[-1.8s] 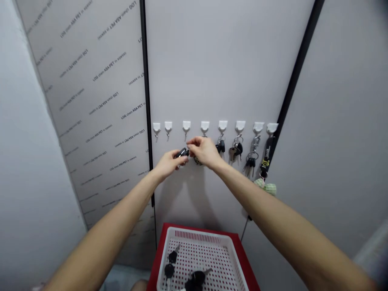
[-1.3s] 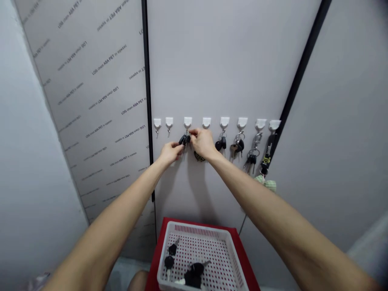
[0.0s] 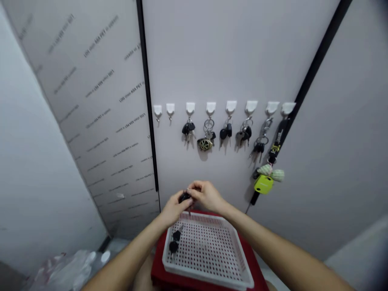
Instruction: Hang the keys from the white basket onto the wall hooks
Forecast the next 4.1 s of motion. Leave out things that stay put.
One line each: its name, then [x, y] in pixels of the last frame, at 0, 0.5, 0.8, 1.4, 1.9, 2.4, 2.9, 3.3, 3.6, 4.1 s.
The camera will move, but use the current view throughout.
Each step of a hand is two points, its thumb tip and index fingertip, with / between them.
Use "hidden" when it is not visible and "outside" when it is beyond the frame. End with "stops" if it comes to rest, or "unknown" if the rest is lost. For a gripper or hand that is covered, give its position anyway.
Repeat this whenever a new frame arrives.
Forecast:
small set of black-headed keys: [185, 198] [166, 127] [167, 131] stops
pair of black-headed keys: [175, 242] [175, 242] [175, 242] [173, 238] [170, 215] [153, 128] [153, 125] [156, 127] stops
left hand: [193, 200]/[194, 195] [171, 121]/[172, 128] [171, 127]/[170, 135] [173, 217]/[175, 213] [176, 217]/[179, 205] [154, 128]/[157, 130] [154, 121]/[154, 127] [161, 151]/[159, 147] [186, 142]/[167, 114] [186, 144]/[169, 118]
right hand: [188, 191]/[187, 195] [173, 117]/[169, 116] [174, 123]/[170, 120] [177, 239]/[171, 232] [174, 214]/[173, 218] [157, 122]/[154, 120] [156, 121]/[153, 121] [176, 143]/[171, 131] [195, 140]/[213, 105] [189, 144]/[202, 112]

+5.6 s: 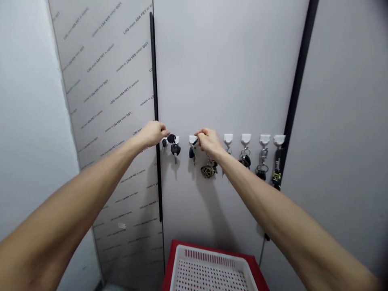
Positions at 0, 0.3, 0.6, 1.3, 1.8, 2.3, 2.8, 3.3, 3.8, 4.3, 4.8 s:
bunch of black-headed keys: [193, 150] [195, 140] [202, 189] hidden hidden hidden hidden hidden hidden hidden hidden
small set of black-headed keys: [175, 148] [181, 144] [194, 199] hidden hidden hidden hidden hidden hidden hidden hidden
pair of black-headed keys: [165, 142] [174, 136] [191, 191] hidden hidden hidden hidden hidden hidden hidden hidden
keys with round gold ornament: [209, 169] [209, 169] [209, 169] [209, 169] [215, 157] [215, 193] [211, 268] [203, 267] stops
black-headed keys on small ring: [227, 160] [227, 160] [227, 160] [227, 160] [232, 139] [226, 215] outside hidden hidden hidden hidden
ring of black and metal keys: [245, 160] [245, 160] [245, 160] [245, 160] [245, 160] [245, 160] [245, 160] [251, 159] [255, 152] [261, 142] [249, 149]
keys with silver clip: [262, 168] [262, 168] [262, 168] [262, 168] [262, 168] [262, 168] [262, 168] [269, 154] [242, 259] hidden hidden
black strap keychain with lime fob and bow: [277, 174] [277, 174] [277, 174] [277, 174] [277, 174] [277, 174] [277, 174] [277, 174] [277, 174] [293, 200] [291, 196]
left hand: [168, 134]/[166, 137] [178, 127]/[175, 131] [193, 183]/[189, 190] [211, 184]/[203, 175] [213, 143]/[213, 142] [214, 176]/[214, 175] [215, 246]/[219, 245] [254, 159]/[250, 158] [253, 147]/[253, 148] [256, 131]/[258, 131] [255, 136]/[257, 136]
right hand: [201, 137]/[195, 137] [204, 132]/[196, 130] [210, 180]/[203, 181] [233, 170]/[235, 161] [241, 138]/[236, 135] [232, 212]/[223, 211] [262, 190]/[259, 182] [278, 148]/[274, 152] [253, 253]/[247, 254] [283, 171]/[282, 168] [290, 163]/[288, 165]

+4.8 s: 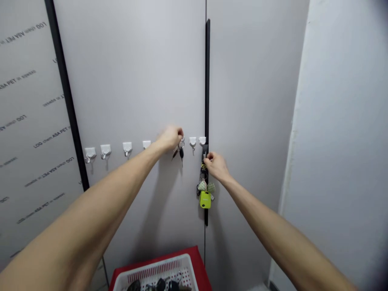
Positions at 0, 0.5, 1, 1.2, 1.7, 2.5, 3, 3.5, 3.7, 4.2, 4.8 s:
ring of black and metal keys: [180, 150] [170, 216] outside hidden hidden hidden hidden hidden hidden hidden hidden
black strap keychain with lime fob and bow: [205, 186] [192, 213] [169, 281] outside outside outside outside [188, 245] [204, 214] [206, 197] [203, 192]
left hand: [180, 139]/[182, 139] [170, 202]/[170, 203] [154, 281]/[156, 282] [160, 281]/[160, 287] [179, 167]/[179, 191] outside [149, 277]/[151, 283] [189, 226]/[190, 235] [202, 200]/[203, 204] [206, 185]/[206, 183] [170, 241]/[174, 235]
right hand: [207, 158]/[206, 161] [194, 182]/[197, 182] [170, 263]/[169, 265] [170, 290]/outside [202, 163]/[197, 186] outside/[157, 284] [159, 268]/[156, 273] [186, 198]/[187, 209] [202, 169]/[207, 181] [203, 156]/[204, 162] [181, 253]/[178, 247]

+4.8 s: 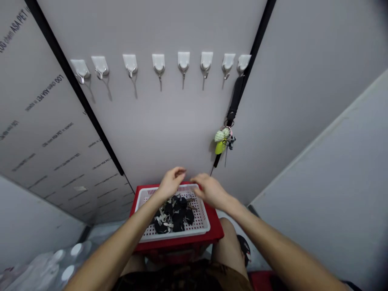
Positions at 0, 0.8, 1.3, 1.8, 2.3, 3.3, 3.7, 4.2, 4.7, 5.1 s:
keys with round gold ornament: [153, 203] [153, 203] [153, 203] [153, 203] [153, 203] [165, 201] [168, 205] [164, 198] [181, 191] [178, 191]
keys with silver clip: hidden hidden [194, 175] [225, 98] [222, 103] stops
left hand: [186, 174]/[188, 170] [178, 208]/[180, 201] [195, 170]/[200, 176] [227, 85]/[228, 99] [217, 108]/[216, 111] [164, 201]/[167, 196] [167, 208]/[170, 201] [168, 188]/[170, 188] [174, 195]/[175, 182] [171, 186]/[171, 185]
right hand: [196, 183]/[192, 179] [188, 195]/[187, 195] [195, 159]/[197, 156] [239, 69]/[242, 70] [232, 86]/[230, 79] [174, 202]/[173, 201] [177, 204]/[178, 206] [171, 190]/[171, 195] [181, 182]/[181, 186] [186, 186]/[187, 189]

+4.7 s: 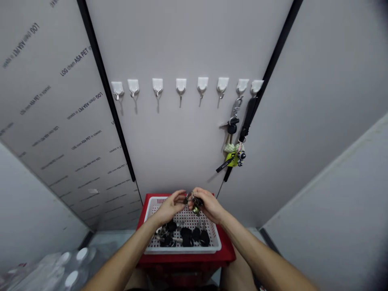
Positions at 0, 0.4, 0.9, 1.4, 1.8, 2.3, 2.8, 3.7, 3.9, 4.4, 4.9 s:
keys with round gold ornament: [195, 203] [192, 202] [196, 187] [221, 110] [218, 121] stops
black-headed keys on small ring: [201, 237] [201, 237] [201, 237] [201, 237] [201, 237] [195, 233] [187, 208] [197, 116] [196, 108] [199, 115] [199, 115]
left hand: [185, 207]/[186, 193] [183, 197]/[183, 196] [186, 182]/[187, 181] [209, 117]/[213, 110] [196, 137]/[199, 130] [189, 238]/[193, 227] [192, 215]/[195, 204] [198, 115]/[202, 116] [199, 107]/[202, 107] [178, 184]/[180, 180] [171, 228]/[175, 221]
right hand: [194, 194]/[194, 198] [198, 199]/[199, 202] [201, 175]/[202, 179] [229, 92]/[228, 97] [225, 115]/[224, 108] [201, 242]/[194, 231] [192, 201]/[191, 203] [207, 99]/[208, 103] [205, 92]/[207, 95] [193, 182]/[188, 180] [186, 230]/[180, 225]

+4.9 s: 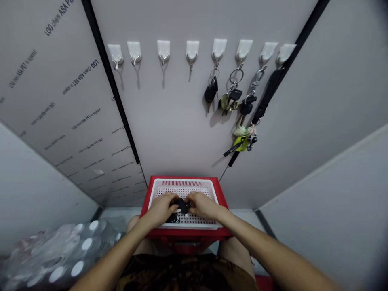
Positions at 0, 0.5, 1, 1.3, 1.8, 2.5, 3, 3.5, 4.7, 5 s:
bunch of black-headed keys: [182, 206] [182, 192] [178, 115] [185, 75] [188, 88] stops
small set of black-headed keys: hidden hidden hidden hidden hidden hidden [160, 223] [160, 223] [161, 216] [163, 214]
ring of black and metal keys: [167, 203] [167, 203] [167, 203] [167, 203] [167, 203] [166, 200] [173, 175] [161, 82] [165, 89] [165, 89]
left hand: [177, 207]/[180, 201] [189, 196]/[191, 191] [187, 114]/[188, 117] [191, 77]/[192, 80] [170, 171]/[173, 165] [160, 192]/[164, 185] [175, 172]/[178, 170] [154, 70]/[158, 78] [165, 192]/[170, 189] [164, 191]/[168, 187]
right hand: [191, 209]/[185, 205] [184, 185]/[184, 188] [187, 102]/[185, 100] [196, 65]/[189, 63] [183, 172]/[177, 168] [171, 200]/[171, 203] [172, 163]/[170, 167] [162, 59]/[158, 53] [173, 210]/[166, 210] [171, 217]/[162, 206]

